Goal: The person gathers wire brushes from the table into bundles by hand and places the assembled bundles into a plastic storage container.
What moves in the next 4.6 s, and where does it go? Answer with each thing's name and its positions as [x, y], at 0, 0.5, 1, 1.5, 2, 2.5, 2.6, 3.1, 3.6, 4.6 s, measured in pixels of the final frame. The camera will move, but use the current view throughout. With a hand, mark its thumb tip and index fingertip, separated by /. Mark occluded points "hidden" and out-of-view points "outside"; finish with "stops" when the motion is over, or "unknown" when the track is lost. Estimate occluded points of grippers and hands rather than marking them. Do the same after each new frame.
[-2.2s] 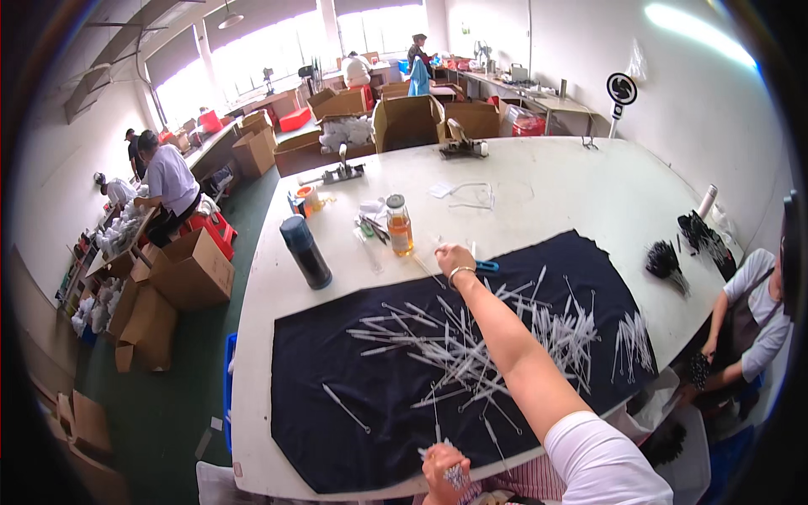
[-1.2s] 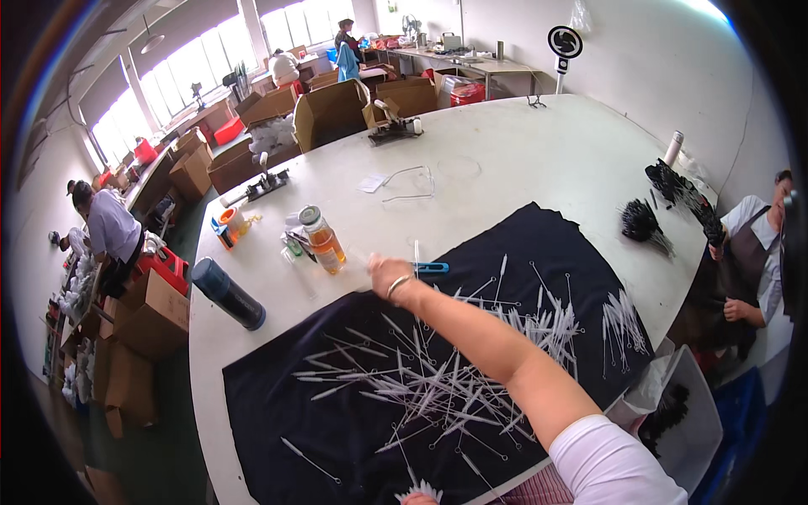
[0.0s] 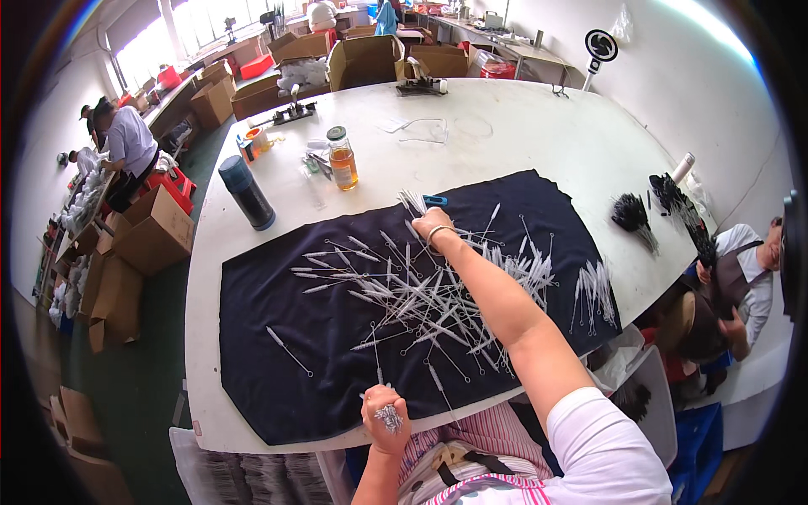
large bundle of white wire brushes: [386, 410] [382, 405] [379, 402] [381, 404] [390, 405] [393, 408] [391, 409] [395, 409] [399, 404] [404, 403]
handful of white wire brushes: [415, 208] [410, 235] [469, 203] [370, 231] [353, 218] [338, 241] [326, 228] [319, 234] [343, 245] [326, 258]
left hand: [405, 395]/[393, 399] [395, 391]/[387, 397] [393, 388]/[384, 392] [394, 387]/[385, 392] [406, 387]/[395, 390] [413, 390]/[399, 394] [409, 390]/[397, 393] [413, 389]/[402, 392] [414, 386]/[404, 390] [418, 383]/[406, 387]
right hand: [417, 224]/[423, 224] [420, 250]/[421, 243] [460, 206]/[456, 204] [373, 247]/[378, 244] [362, 225]/[367, 223] [351, 237]/[352, 234] [343, 228]/[344, 225] [330, 238]/[333, 234] [357, 257]/[359, 251] [346, 262]/[350, 254]

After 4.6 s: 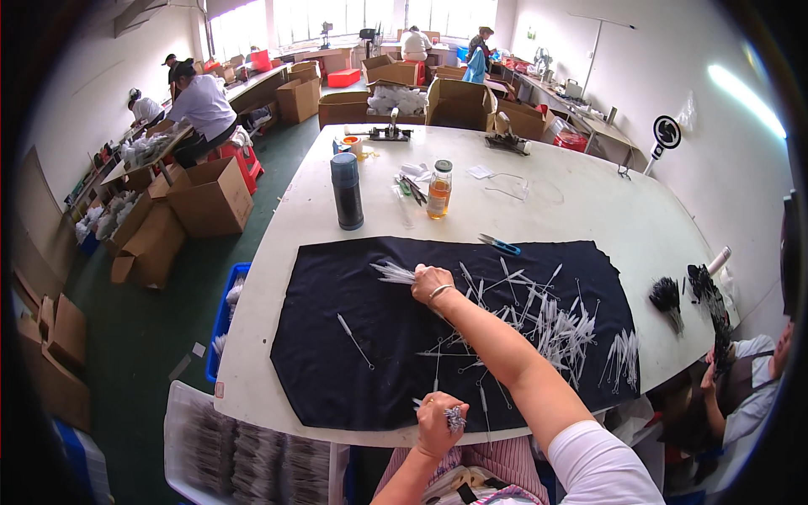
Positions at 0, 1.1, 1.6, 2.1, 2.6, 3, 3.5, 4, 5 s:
large bundle of white wire brushes: [449, 417] [441, 404] [444, 406] [417, 414] [464, 420] [465, 390] [452, 401] [450, 396] [456, 368]
handful of white wire brushes: [399, 274] [406, 316] [430, 312] [450, 343] hidden hidden hidden hidden hidden
left hand: [467, 401]/[457, 402] [455, 392]/[446, 394] [459, 394]/[450, 396] [431, 397]/[427, 396] [493, 432]/[500, 429] [477, 384]/[468, 373] [463, 386]/[465, 373] [452, 388]/[449, 377] [486, 407]/[470, 388]
right hand: [417, 282]/[421, 277] [389, 328]/[389, 326] [399, 321]/[394, 326] [457, 380]/[451, 377] [481, 430]/[482, 432] [477, 347]/[480, 354] [412, 373]/[428, 383] [430, 404]/[446, 389] [455, 378]/[442, 384]

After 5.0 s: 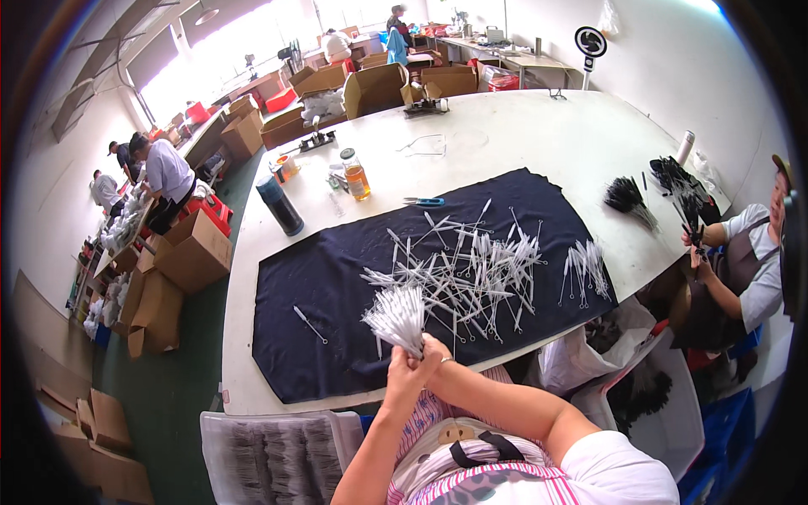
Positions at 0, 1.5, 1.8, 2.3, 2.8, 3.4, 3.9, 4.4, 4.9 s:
large bundle of white wire brushes: [400, 323] [347, 337] [346, 339] [345, 342] [355, 345] [392, 353] [312, 346] [263, 348] [264, 349]
left hand: [433, 352]/[419, 339] [388, 361]/[385, 345] [391, 362]/[388, 346] [390, 360]/[385, 348] [399, 358]/[393, 349] [417, 378]/[405, 357] [331, 365]/[306, 357] [283, 351]/[253, 357] [296, 340]/[270, 338]
right hand: [407, 333]/[397, 342] [372, 288]/[354, 297] [361, 300]/[342, 303] [361, 292]/[358, 305] [354, 324]/[338, 310] [370, 386]/[410, 314] [432, 354]/[445, 357] [456, 357]/[462, 359] [464, 371]/[468, 370]

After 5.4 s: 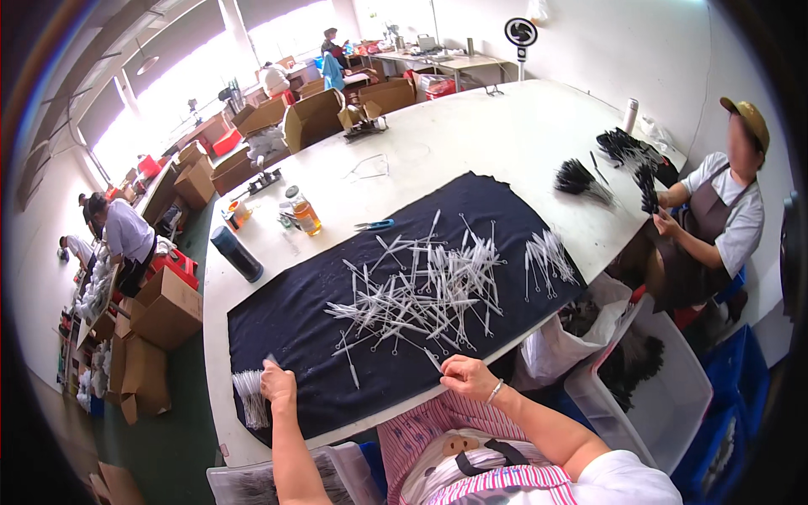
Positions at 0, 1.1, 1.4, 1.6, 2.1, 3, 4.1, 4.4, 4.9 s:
single white wire brush: [275, 364] [339, 352] [333, 361] [313, 348] hidden hidden hidden hidden hidden
single white wire brush: [437, 365] [434, 376] [434, 381] [435, 378] [432, 381] hidden hidden hidden hidden
small bundle of white wire brushes: hidden hidden hidden hidden hidden [358, 400] [349, 384] [356, 398] [291, 408]
left hand: [280, 371]/[276, 370] [353, 380]/[349, 357] [349, 379]/[333, 356] [320, 370]/[321, 358] [341, 372]/[344, 370] [372, 406]/[378, 401] [361, 379]/[371, 375] [331, 387]/[324, 374] [299, 400]/[310, 398]
right hand: [443, 380]/[448, 379] [442, 390]/[446, 387] [440, 394]/[444, 391] [442, 392]/[447, 388] [440, 394]/[445, 391] [380, 341]/[390, 322] [394, 395]/[380, 388] [394, 384]/[384, 378] [393, 390]/[383, 380]

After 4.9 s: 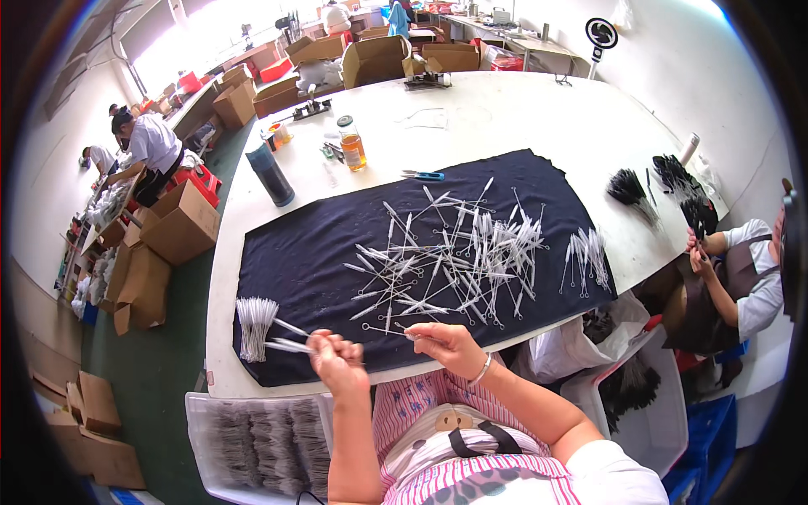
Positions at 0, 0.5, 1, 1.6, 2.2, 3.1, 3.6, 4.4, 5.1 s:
small bundle of white wire brushes: [303, 341] [383, 346] [369, 337] [376, 348] [372, 336] [393, 322] [325, 372] [355, 341] [337, 354]
left hand: [314, 334]/[327, 334] [372, 356]/[374, 347] [381, 342]/[394, 340] [383, 358]/[400, 353] [390, 344]/[407, 346] [418, 332]/[434, 329] [340, 369]/[351, 367] [369, 344]/[380, 341] [344, 348]/[354, 346]
right hand: [416, 345]/[409, 332] [425, 350]/[417, 350] [410, 344]/[408, 339] [413, 377]/[396, 368] [407, 334]/[404, 330] [539, 253]/[531, 250] [434, 299]/[425, 290] [385, 331]/[379, 329] [393, 293]/[389, 291]

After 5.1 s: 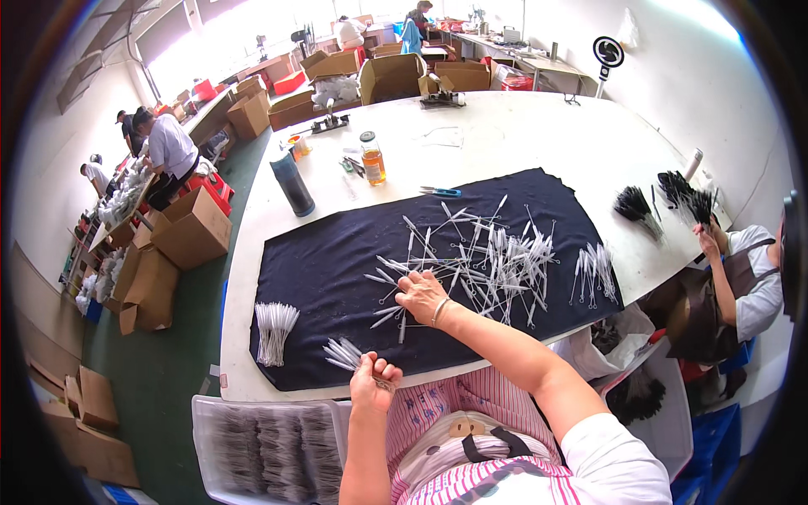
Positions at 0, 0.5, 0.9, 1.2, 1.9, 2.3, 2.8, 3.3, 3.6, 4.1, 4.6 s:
small bundle of white wire brushes: [353, 361] [366, 316] [368, 319] [341, 328] [355, 333] [361, 338] [359, 317] [424, 322] [418, 340] [381, 317] [372, 309]
few white wire brushes: hidden hidden hidden hidden [395, 274] [389, 273] [441, 243] hidden hidden hidden hidden
left hand: [360, 355]/[370, 353] [381, 310]/[381, 297] [370, 309]/[378, 302] [338, 319]/[345, 311] [364, 331]/[374, 331] [372, 332]/[377, 331] [369, 309]/[380, 307] [421, 325]/[438, 325] [426, 345]/[434, 341] [409, 322]/[413, 323] [394, 321]/[399, 320]
right hand: [409, 303]/[405, 301] [392, 304]/[388, 297] [408, 319]/[406, 308] [420, 326]/[421, 316] [380, 290]/[399, 269] [392, 279]/[390, 272] [437, 228]/[439, 235] [418, 319]/[426, 318] [413, 338]/[413, 317] [427, 253]/[411, 237] [451, 319]/[459, 317]

